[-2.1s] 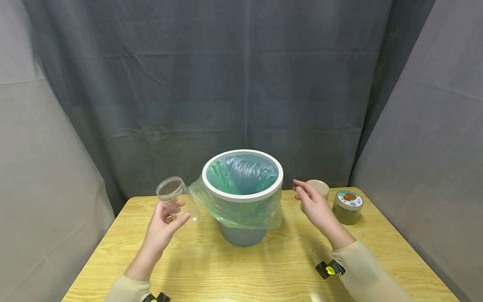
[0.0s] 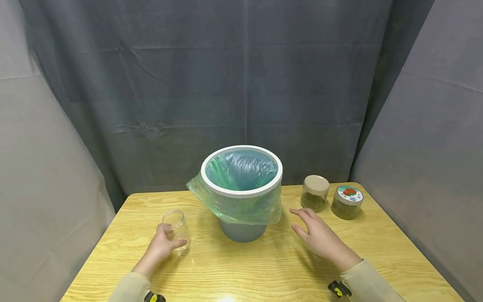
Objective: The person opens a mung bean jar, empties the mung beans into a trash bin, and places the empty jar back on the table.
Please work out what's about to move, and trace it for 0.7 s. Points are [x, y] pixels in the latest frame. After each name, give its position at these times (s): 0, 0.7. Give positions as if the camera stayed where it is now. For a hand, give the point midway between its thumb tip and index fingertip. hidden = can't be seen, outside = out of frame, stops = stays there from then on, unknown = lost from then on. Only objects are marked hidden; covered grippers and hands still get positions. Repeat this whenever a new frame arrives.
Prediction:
left hand: [187, 230] [184, 214]

